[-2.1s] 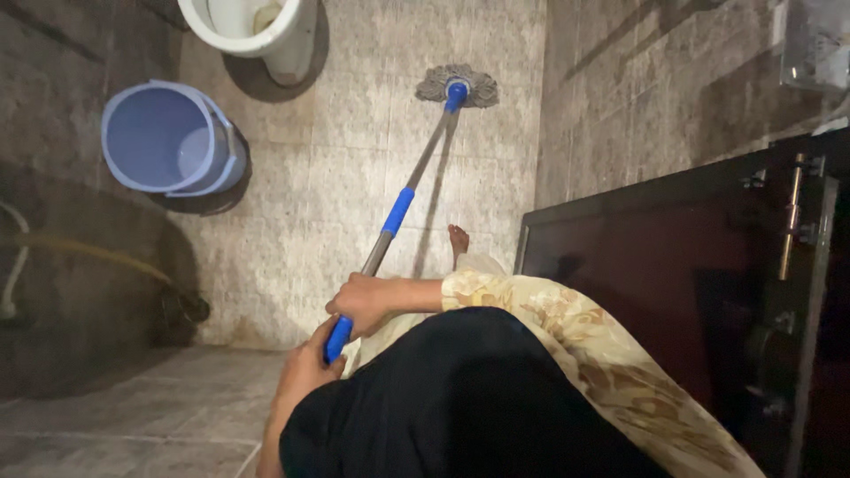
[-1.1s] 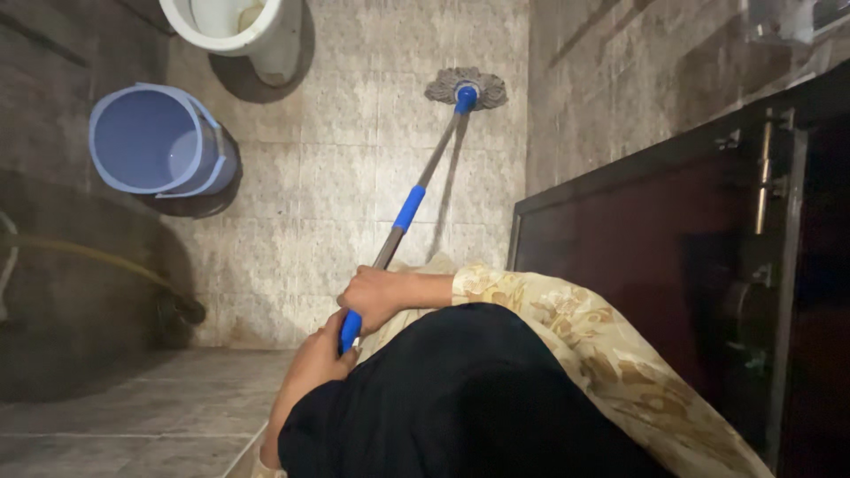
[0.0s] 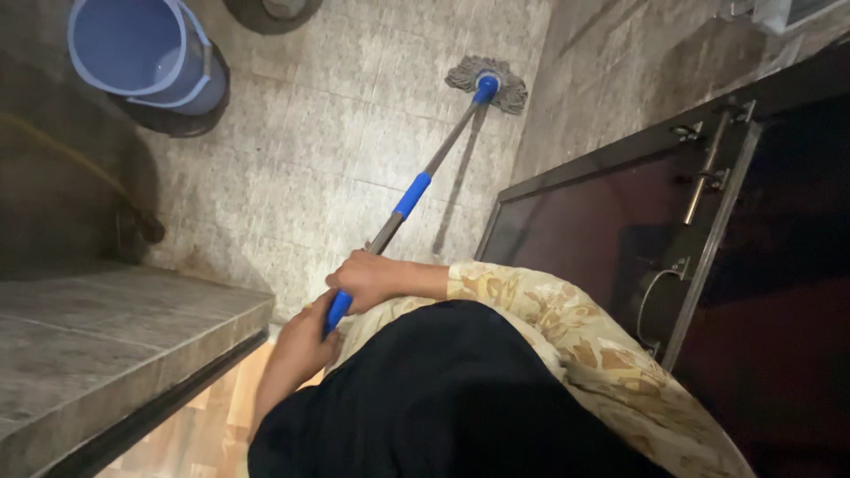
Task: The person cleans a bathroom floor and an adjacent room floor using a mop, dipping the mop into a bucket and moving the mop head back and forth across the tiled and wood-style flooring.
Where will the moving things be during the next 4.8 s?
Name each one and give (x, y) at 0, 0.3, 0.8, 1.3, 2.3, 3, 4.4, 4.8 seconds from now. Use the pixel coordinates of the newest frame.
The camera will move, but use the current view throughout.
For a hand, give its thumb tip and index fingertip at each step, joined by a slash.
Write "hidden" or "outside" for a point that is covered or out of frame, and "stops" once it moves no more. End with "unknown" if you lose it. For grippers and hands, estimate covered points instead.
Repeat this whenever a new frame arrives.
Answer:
mop with blue grips and grey string head: (413, 194) (430, 170) (396, 238) (408, 196) (389, 194) (376, 190) (389, 233) (401, 233)
left hand: (335, 331)/(332, 289) (361, 285)/(361, 251) (304, 398)/(303, 348) (342, 314)/(342, 279) (312, 314)/(314, 278) (304, 312)/(310, 270) (306, 346)/(320, 304) (329, 329)/(339, 295)
right hand: (343, 312)/(347, 292) (369, 265)/(369, 253) (328, 372)/(324, 351) (352, 291)/(353, 281) (330, 286)/(333, 276) (322, 282)/(316, 274) (320, 317)/(326, 306) (346, 303)/(347, 295)

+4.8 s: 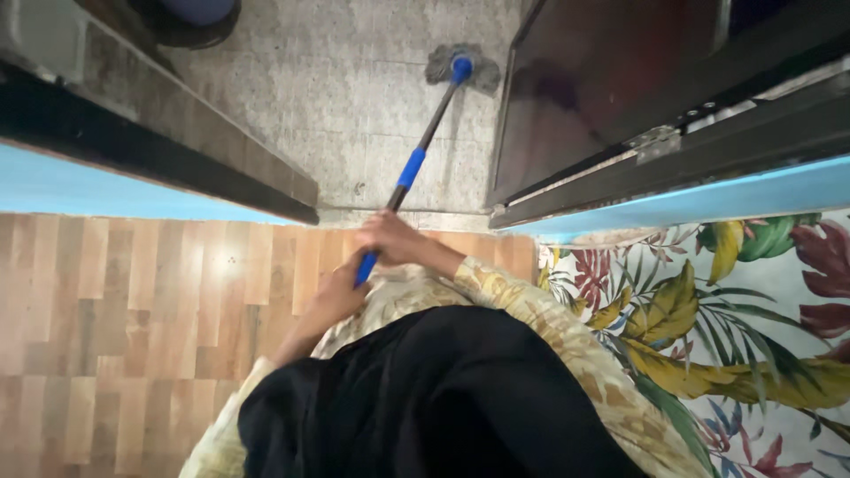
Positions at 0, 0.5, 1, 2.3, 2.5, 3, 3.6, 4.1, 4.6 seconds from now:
mop with blue grips and grey string head: (412, 169) (393, 177) (404, 146) (530, 222) (549, 270) (535, 247) (545, 305) (532, 293) (558, 325)
left hand: (365, 286)/(365, 249) (351, 308)/(347, 257) (374, 254)/(364, 213) (539, 344)/(543, 297) (580, 405)/(597, 364) (554, 369)/(561, 324) (557, 425)/(582, 390) (562, 432)/(593, 408) (594, 458)/(615, 429)
right hand: (374, 255)/(373, 248) (358, 269)/(353, 254) (389, 214)/(396, 192) (533, 313)/(526, 312) (564, 366)/(551, 360) (543, 316)/(532, 318) (586, 415)/(578, 421) (558, 402)/(551, 392) (603, 433)/(594, 432)

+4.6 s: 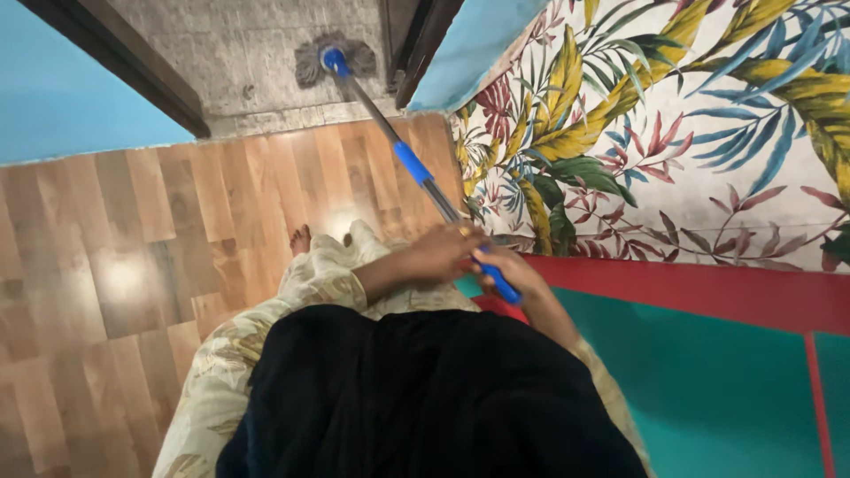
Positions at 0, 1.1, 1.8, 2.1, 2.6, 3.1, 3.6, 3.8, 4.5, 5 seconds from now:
mop with blue grips and grey string head: (412, 163) (332, 67) (226, 57) (238, 47) (239, 52) (211, 45) (226, 42) (231, 39) (211, 20) (211, 51)
left hand: (471, 278)/(486, 245) (349, 159)/(360, 144) (250, 152)/(252, 143) (254, 136)/(253, 128) (272, 145)/(264, 140) (274, 136)/(264, 135) (279, 131)/(268, 126) (276, 126)/(265, 121) (286, 107)/(274, 104) (270, 143)/(262, 135)
right hand: (479, 254)/(473, 258) (358, 167)/(347, 160) (261, 171)/(260, 179) (265, 151)/(272, 166) (280, 163)/(281, 168) (275, 166)/(268, 157) (270, 153)/(273, 158) (258, 138)/(265, 148) (276, 154)/(272, 154) (282, 162)/(282, 167)

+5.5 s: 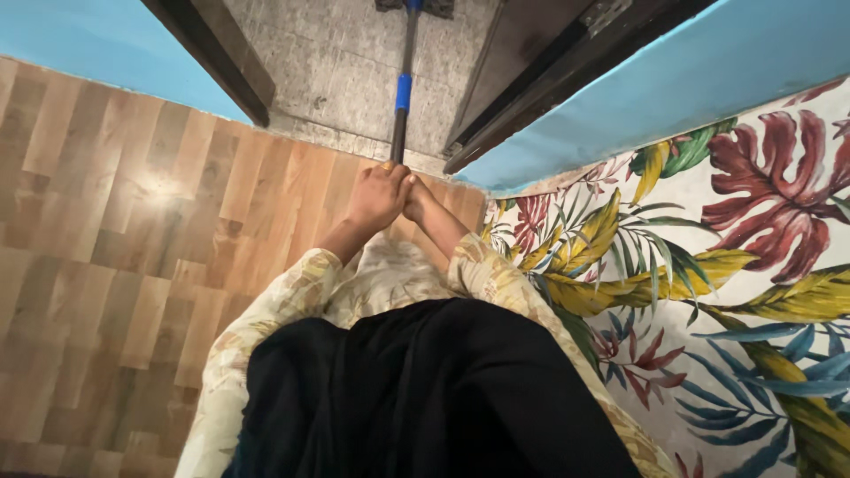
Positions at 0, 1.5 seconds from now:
mop with blue grips and grey string head: (404, 93) (380, 125)
left hand: (413, 180)/(406, 177) (381, 228)/(380, 223)
right hand: (410, 185)/(385, 197) (371, 267)/(358, 243)

